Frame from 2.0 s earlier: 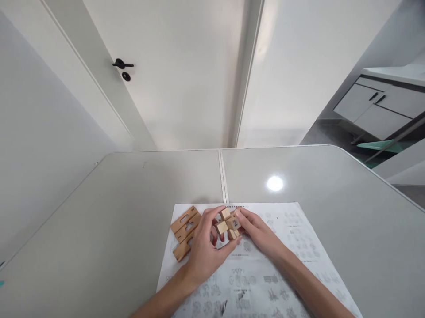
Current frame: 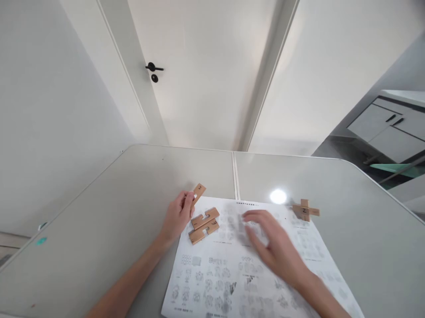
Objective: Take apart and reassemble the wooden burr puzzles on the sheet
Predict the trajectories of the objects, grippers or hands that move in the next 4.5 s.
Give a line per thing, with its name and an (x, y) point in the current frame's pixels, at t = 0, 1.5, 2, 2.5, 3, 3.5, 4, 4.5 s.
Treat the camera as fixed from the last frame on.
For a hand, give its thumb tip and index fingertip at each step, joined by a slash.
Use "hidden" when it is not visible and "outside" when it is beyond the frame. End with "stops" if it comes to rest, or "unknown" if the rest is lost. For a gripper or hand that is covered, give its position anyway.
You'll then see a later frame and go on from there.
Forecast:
dark wooden slotted slat: (197, 194) (223, 195) (224, 196) (221, 192) (228, 198) stops
dark wooden notched slat: (205, 218) (232, 208) (232, 208) (229, 205) (232, 208) stops
left hand: (194, 193)/(193, 205) (219, 203)/(223, 198) (219, 210)/(223, 196) (214, 204)/(220, 189) (220, 209)/(228, 195) stops
right hand: (253, 228)/(247, 221) (237, 210)/(233, 213) (236, 212)/(230, 212) (232, 212)/(228, 223) stops

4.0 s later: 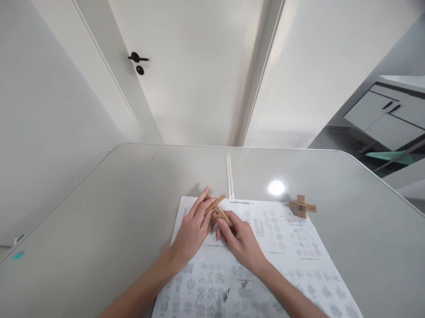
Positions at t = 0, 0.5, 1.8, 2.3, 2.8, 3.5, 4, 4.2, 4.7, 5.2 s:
dark wooden slotted slat: (215, 204) (215, 204) (223, 242) (226, 243) (201, 197) (197, 199) (201, 198) (207, 205) (212, 229) (211, 231)
dark wooden notched slat: (222, 213) (222, 213) (221, 240) (223, 245) (203, 195) (197, 198) (205, 200) (211, 208) (218, 231) (218, 234)
dark wooden notched slat: (212, 223) (212, 223) (212, 223) (212, 223) (206, 228) (213, 224) (233, 202) (234, 204) (230, 219) (228, 227)
left hand: (210, 211)/(217, 199) (209, 212)/(218, 198) (214, 262)/(221, 231) (219, 271)/(227, 237) (191, 201)/(201, 197) (192, 195)/(195, 203) (197, 200)/(200, 205) (203, 204)/(206, 212) (215, 217)/(207, 239) (216, 223)/(205, 242)
right hand: (219, 220)/(216, 228) (220, 219)/(216, 227) (228, 228)/(241, 248) (230, 214)/(237, 245) (217, 233)/(210, 216) (219, 226)/(217, 228) (244, 199)/(238, 211) (242, 203)/(236, 203) (238, 212)/(229, 212) (235, 216)/(228, 214)

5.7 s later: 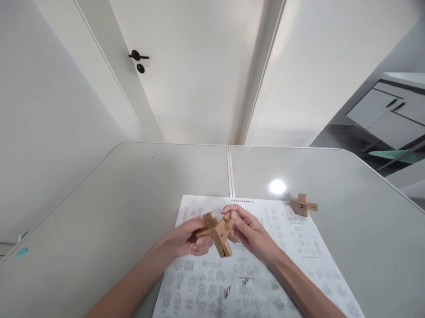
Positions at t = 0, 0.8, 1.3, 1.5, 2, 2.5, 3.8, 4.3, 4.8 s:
dark wooden slotted slat: (207, 232) (221, 227) (219, 229) (216, 232) (211, 239) (256, 190) (273, 191) stops
dark wooden notched slat: (218, 235) (216, 233) (214, 232) (211, 234) (206, 240) (256, 190) (274, 191) stops
dark wooden notched slat: (223, 231) (208, 227) (206, 231) (203, 231) (199, 233) (256, 190) (274, 191) stops
light wooden burr puzzle: (303, 205) (303, 205) (303, 205) (303, 205) (303, 205) (303, 205) hidden (301, 200) (315, 193)
left hand: (216, 220)/(216, 240) (211, 205)/(218, 219) (211, 210)/(220, 213) (210, 209)/(218, 217) (211, 209)/(226, 216) (190, 190)/(201, 189) (192, 192)/(197, 190) (192, 192)/(196, 189) (194, 190)/(199, 191)
right hand: (231, 215)/(222, 216) (224, 216)/(221, 216) (223, 220)/(221, 222) (221, 225)/(220, 227) (214, 252)/(210, 258) (250, 195)/(247, 199) (296, 188)/(289, 200) (310, 193)/(312, 201) (326, 190)/(321, 198)

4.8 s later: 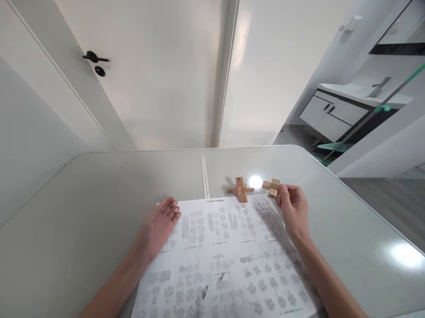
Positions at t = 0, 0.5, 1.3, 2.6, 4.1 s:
light wooden burr puzzle: (273, 188) (196, 224) (196, 226) (193, 230) (197, 231)
left hand: (166, 201)/(172, 201) (196, 229)/(198, 210) (201, 234)/(198, 215) (198, 238)/(197, 216) (187, 223)/(207, 223)
right hand: (280, 185)/(279, 191) (204, 222)/(202, 219) (208, 230)/(200, 227) (203, 239)/(199, 235) (207, 237)/(202, 229)

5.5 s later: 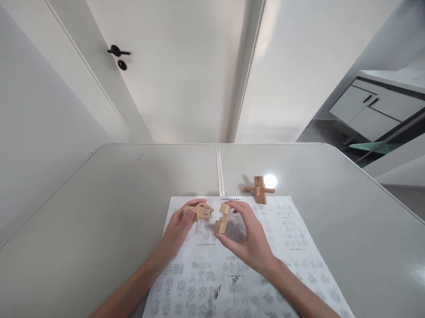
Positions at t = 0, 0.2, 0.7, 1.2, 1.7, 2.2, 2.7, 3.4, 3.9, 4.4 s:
light wooden burr puzzle: (210, 216) (206, 217) (209, 222) (209, 226) (210, 222) (211, 225) (215, 224) (210, 227) (203, 218) (203, 219)
left hand: (194, 207)/(206, 203) (205, 219)/(206, 203) (214, 232)/(212, 208) (214, 233)/(214, 212) (209, 234)/(207, 208) (209, 240)/(211, 214) (214, 241)/(216, 210) (215, 243)/(219, 211) (208, 230)/(206, 205) (210, 233)/(208, 204)
right hand: (218, 233)/(224, 206) (216, 234)/(217, 211) (222, 231)/(216, 222) (218, 236)/(216, 235) (233, 214)/(236, 227) (228, 215)/(225, 222) (225, 214)/(220, 215) (224, 218)/(216, 216) stops

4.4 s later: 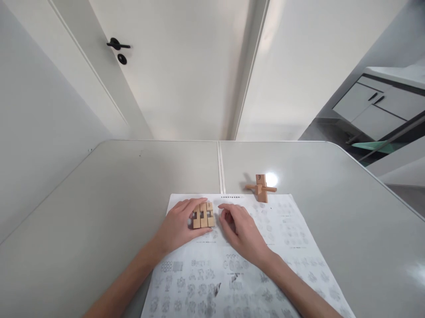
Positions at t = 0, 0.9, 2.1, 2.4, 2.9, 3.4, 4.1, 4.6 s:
light wooden burr puzzle: (203, 216) (214, 227) (277, 241) (235, 274) (207, 255) (193, 236) (175, 208) (170, 207)
left hand: (210, 230)/(208, 202) (195, 213)/(198, 196) (211, 239)/(213, 230) (245, 281)/(246, 272) (215, 253)/(222, 241) (209, 246)/(206, 228) (186, 218)/(176, 209) (181, 212)/(169, 208)
right hand: (223, 218)/(218, 211) (207, 241)/(210, 214) (266, 254)/(267, 226) (224, 290)/(222, 257) (252, 297)/(250, 257) (320, 317)/(310, 284) (317, 311)/(306, 284) (314, 305)/(303, 280)

